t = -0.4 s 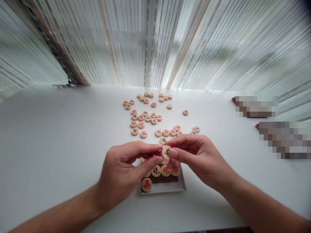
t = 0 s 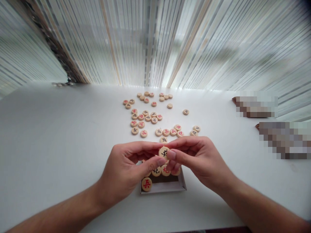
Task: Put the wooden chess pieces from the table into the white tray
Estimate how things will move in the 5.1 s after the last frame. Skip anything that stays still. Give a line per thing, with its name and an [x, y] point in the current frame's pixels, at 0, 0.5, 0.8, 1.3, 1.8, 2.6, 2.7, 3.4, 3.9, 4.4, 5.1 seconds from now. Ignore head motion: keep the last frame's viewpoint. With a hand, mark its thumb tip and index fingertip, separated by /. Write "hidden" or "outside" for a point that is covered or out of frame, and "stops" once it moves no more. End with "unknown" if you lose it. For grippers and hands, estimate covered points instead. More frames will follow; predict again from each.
round wooden chess piece with black 卒 character: [164, 153] [164, 149] [164, 151] [167, 154] [167, 158] [169, 160] [169, 159] [171, 162] [171, 164] [169, 158] [164, 153]
left hand: [169, 162]/[168, 146] [168, 154]/[169, 140] [164, 155]/[172, 147] [166, 162]/[177, 147] [166, 163]/[176, 149] [164, 165]/[181, 154] [165, 164]/[179, 150] [170, 170]/[179, 154] [167, 169]/[180, 156] [164, 166]/[175, 150] [169, 159]/[166, 147]
right hand: [165, 158]/[159, 145] [167, 163]/[161, 140] [165, 162]/[167, 156] [167, 157]/[168, 160] [164, 166]/[169, 168] [170, 156]/[172, 167] [172, 154]/[173, 166] [168, 173]/[171, 168] [170, 186]/[171, 168] [172, 152]/[167, 164] [162, 163]/[161, 148]

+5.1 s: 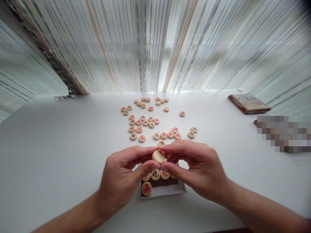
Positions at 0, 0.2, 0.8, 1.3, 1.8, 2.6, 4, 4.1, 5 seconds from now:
round wooden chess piece with black 卒 character: [159, 157] [158, 159] [160, 162] [161, 160] [160, 163] [158, 189] stops
left hand: [163, 162]/[161, 151] [163, 164]/[161, 154] [156, 160]/[163, 153] [162, 170]/[166, 151] [163, 172]/[158, 163] [146, 151]/[150, 146] [146, 151]/[153, 152] [146, 152]/[153, 152] [145, 151]/[154, 154]
right hand: [158, 167]/[155, 153] [159, 169]/[156, 160] [161, 171]/[159, 166] [158, 169]/[163, 164] [160, 168]/[157, 161] [158, 192]/[159, 191] [160, 205]/[163, 204] [160, 206]/[163, 206] [155, 210]/[156, 200]

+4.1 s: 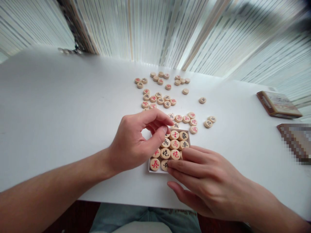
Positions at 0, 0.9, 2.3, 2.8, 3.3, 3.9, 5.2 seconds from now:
round wooden chess piece with black 卒 character: [212, 120] [212, 120] [212, 120] [212, 120] [217, 117] [176, 122] [185, 135]
left hand: [165, 127]/[173, 129] [162, 127]/[174, 131] [161, 125]/[169, 126] [149, 106]/[152, 106] [152, 111]/[156, 111] [176, 125]/[172, 121] [180, 139]/[184, 137]
right hand: [168, 181]/[169, 181] [162, 184]/[162, 175] [178, 172]/[182, 181] [219, 117]/[210, 110] [211, 119]/[216, 117] [174, 127]/[170, 116] [178, 145]/[182, 136]

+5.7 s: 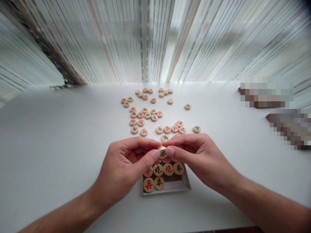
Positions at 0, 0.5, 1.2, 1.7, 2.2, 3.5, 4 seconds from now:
round wooden chess piece with black 卒 character: [163, 152] [164, 148] [167, 153] [166, 158] [167, 157] [169, 159] [166, 152]
left hand: [164, 156]/[166, 146] [169, 157]/[170, 140] [166, 160]/[169, 147] [169, 167]/[175, 153] [169, 166]/[171, 148] [165, 167]/[176, 153] [160, 157]/[167, 147]
right hand: [163, 159]/[160, 140] [165, 148]/[159, 134] [164, 177]/[158, 143] [164, 168]/[164, 158] [166, 176]/[157, 159] [169, 164]/[156, 152] [166, 175]/[167, 151]

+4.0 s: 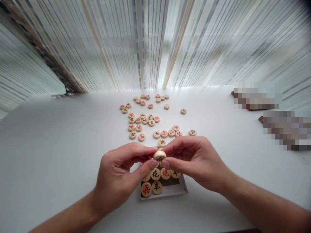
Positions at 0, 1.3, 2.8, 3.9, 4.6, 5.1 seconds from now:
left hand: [156, 162]/[162, 152] [157, 160]/[159, 152] [157, 162]/[161, 147] [157, 164]/[163, 147] [154, 159]/[165, 145] [157, 156]/[167, 144]
right hand: [160, 178]/[162, 156] [158, 165]/[153, 147] [161, 162]/[155, 143] [161, 169]/[158, 147] [159, 169]/[159, 152] [156, 162]/[162, 166]

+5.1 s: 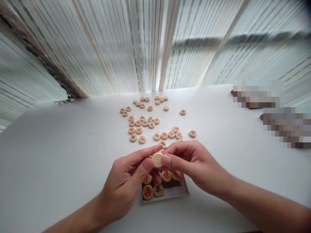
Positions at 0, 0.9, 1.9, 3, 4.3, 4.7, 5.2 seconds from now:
round wooden chess piece with black 卒 character: [158, 160] [161, 163] [162, 167] [160, 158] [160, 168] [160, 172] [160, 193]
left hand: [156, 159]/[166, 147] [163, 168]/[167, 155] [163, 173]/[169, 159] [159, 162]/[164, 150] [162, 165]/[164, 149] [151, 157]/[156, 143] [140, 147]/[146, 140]
right hand: [156, 165]/[162, 169] [155, 183]/[166, 169] [161, 193]/[166, 171] [157, 170]/[163, 167] [159, 174]/[157, 165] [159, 178]/[161, 170] [160, 195]/[163, 193]

